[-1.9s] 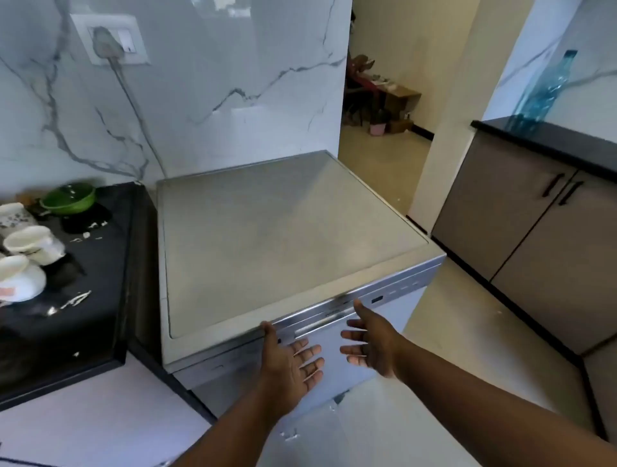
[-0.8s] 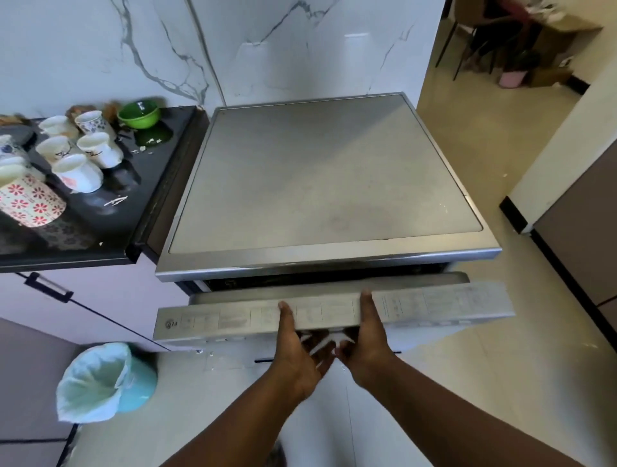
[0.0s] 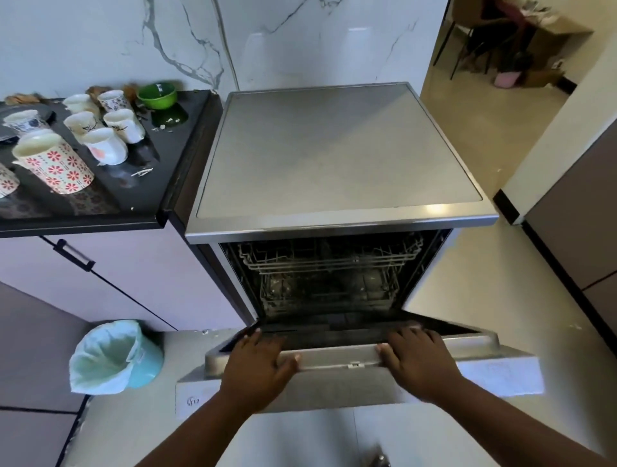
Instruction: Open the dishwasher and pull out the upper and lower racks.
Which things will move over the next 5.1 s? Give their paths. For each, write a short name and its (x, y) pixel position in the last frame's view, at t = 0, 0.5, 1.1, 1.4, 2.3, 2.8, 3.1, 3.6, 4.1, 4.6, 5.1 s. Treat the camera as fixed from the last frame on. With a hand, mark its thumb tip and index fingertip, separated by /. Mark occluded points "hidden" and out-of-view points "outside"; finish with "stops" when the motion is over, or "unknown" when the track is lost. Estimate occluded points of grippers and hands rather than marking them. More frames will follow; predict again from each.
stainless steel dishwasher door: (347, 351) (343, 412) (345, 425) (344, 417) stops
lower wire dishwasher rack: (326, 289) (326, 289) (326, 289) (326, 289) (326, 289) (326, 289) (328, 276) (332, 300) (339, 357) (342, 385) (342, 390)
left hand: (299, 353)/(288, 341) outside/(285, 461) outside outside (292, 456)/(281, 440) (298, 331)/(290, 307) (301, 326)/(291, 300) (301, 357)/(293, 354) (295, 452)/(290, 463) outside (288, 322)/(282, 304)
right hand: (385, 345)/(392, 354) outside outside outside (358, 432)/(366, 419) (348, 325)/(357, 308) (352, 314)/(360, 295) (364, 361)/(373, 355) (385, 455)/(389, 450) outside (370, 319)/(374, 310)

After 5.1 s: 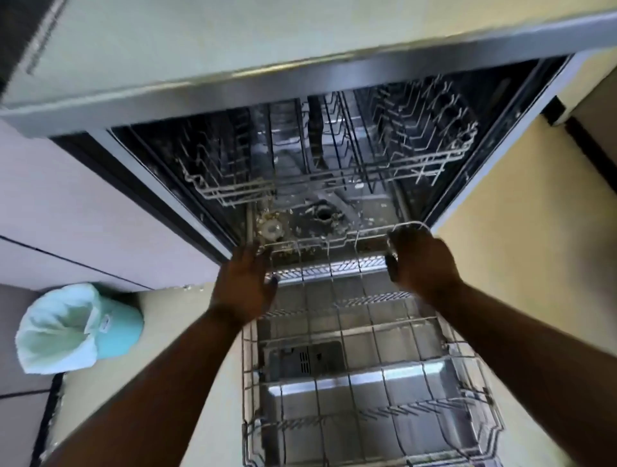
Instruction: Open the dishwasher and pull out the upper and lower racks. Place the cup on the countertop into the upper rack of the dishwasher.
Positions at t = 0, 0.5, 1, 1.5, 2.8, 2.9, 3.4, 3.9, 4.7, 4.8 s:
upper wire dishwasher rack: (326, 144) (328, 155) (338, 207) (354, 271) (306, 249) stops
left hand: (273, 274)/(263, 250) (290, 216)/(267, 185) (301, 335)/(274, 306) outside/(304, 461) outside outside outside outside outside outside
right hand: (396, 258)/(400, 245) (377, 178)/(386, 170) (418, 282)/(414, 277) (467, 457)/(455, 431) outside/(21, 400) outside outside outside outside outside

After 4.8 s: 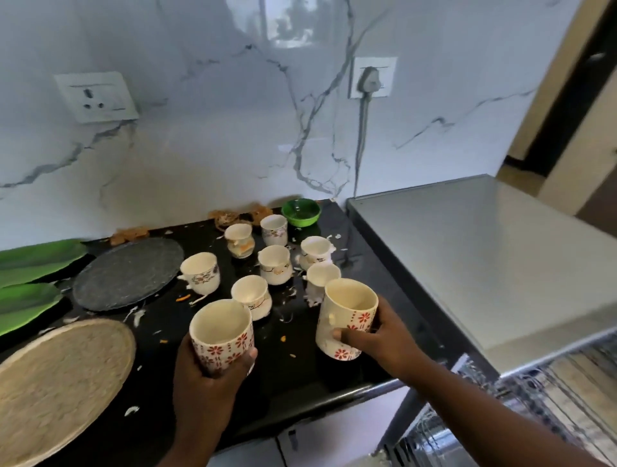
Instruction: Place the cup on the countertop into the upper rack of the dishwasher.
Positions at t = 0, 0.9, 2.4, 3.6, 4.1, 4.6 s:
tall red-flowered mug: (223, 336) outside outside outside stops
tall red-flowered mug: (346, 320) outside outside hidden hidden hidden
left hand: (258, 353)/(212, 319) outside outside (546, 378)/(516, 361) (280, 326)/(257, 305) (266, 306)/(227, 279)
right hand: (332, 337)/(349, 297) outside outside (533, 379)/(522, 338) (314, 320)/(326, 279) (305, 291)/(336, 267)

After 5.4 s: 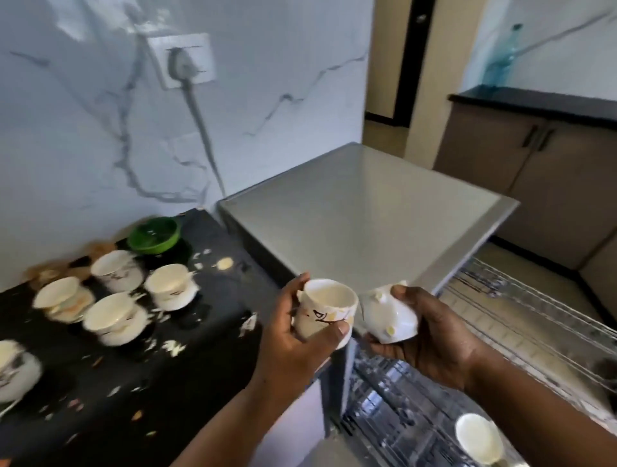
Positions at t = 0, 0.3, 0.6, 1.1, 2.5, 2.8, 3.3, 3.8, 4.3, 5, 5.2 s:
small white cup with branch pattern: (325, 311) (474, 320) (458, 350) (413, 371) (399, 375) stops
small white cup with pink mark: (389, 314) (519, 338) (494, 370) (436, 388) hidden (427, 408) stops
small cup with floral band: (14, 371) (14, 371) (14, 371) (14, 371) (14, 371) (14, 371) (14, 371) (14, 371) (2, 372) (40, 348) (132, 331)
small white cup with branch pattern: (116, 319) (116, 319) (116, 319) (116, 319) (116, 319) (116, 319) (116, 319) (116, 319) (107, 322) (134, 320) (216, 300)
left hand: (346, 332)/(314, 284) (500, 331)/(466, 304) (479, 357)/(452, 333) (427, 379)/(405, 357) (476, 392)/(466, 379) (403, 368)/(397, 356) (89, 465)/(73, 426) outside (9, 382)/outside (53, 350)/outside (115, 332)/(93, 319)
right hand: (389, 300)/(368, 301) (531, 333)/(498, 329) (487, 372)/(495, 356) (435, 394)/(440, 369) (462, 380)/(458, 347) (410, 348)/(401, 314) (142, 427)/(143, 360) (74, 390)/(85, 328) (81, 340)/(112, 292) (100, 331)/(140, 289) (201, 299)/(202, 287)

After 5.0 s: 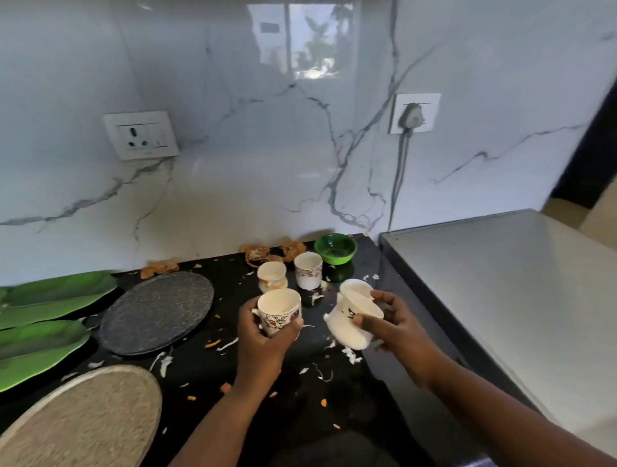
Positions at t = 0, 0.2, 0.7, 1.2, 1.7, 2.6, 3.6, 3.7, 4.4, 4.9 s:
small cup with floral band: (280, 312) (350, 329) outside outside (560, 462) (538, 462) hidden hidden (505, 451) (505, 451)
small white cup with branch pattern: (353, 320) (454, 336) outside outside outside (586, 458) outside outside outside outside
left hand: (303, 319)/(272, 297) (365, 327)/(338, 308) outside outside outside/(569, 436) outside/(549, 438) outside/(552, 432) outside/(552, 432) outside outside
right hand: (351, 321)/(365, 296) (480, 334)/(441, 318) outside outside outside (578, 459)/(572, 431) outside/(555, 447) outside/(552, 441) outside outside

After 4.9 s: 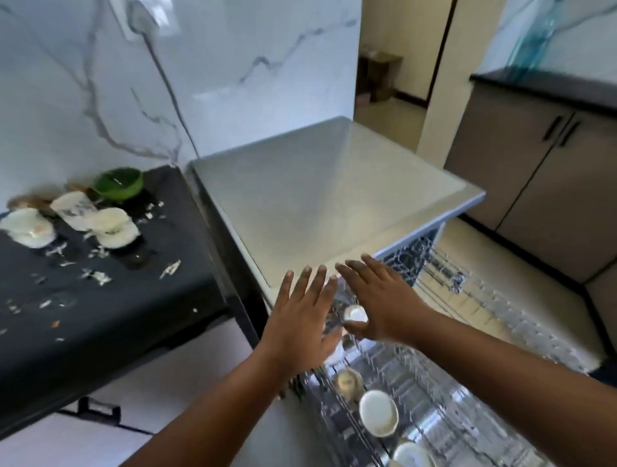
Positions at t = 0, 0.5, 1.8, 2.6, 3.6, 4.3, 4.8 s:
small cup with orange pattern: (29, 228) (29, 228) (21, 206) (362, 304) (390, 347) (384, 352) (384, 350)
small white cup with branch pattern: (113, 227) (113, 227) (127, 205) (462, 368) (420, 380) (405, 379) (407, 380)
left hand: (341, 328)/(328, 285) (94, 269)/(80, 236) (31, 202)/(22, 193) (369, 309)/(360, 292) (391, 354)/(388, 329) (379, 351)/(380, 330) (392, 356)/(380, 331)
right hand: (337, 319)/(337, 257) (111, 282)/(129, 223) (96, 186)/(125, 200) (476, 349)/(453, 358) (405, 378)/(430, 364) (392, 378)/(415, 363) (393, 375)/(416, 363)

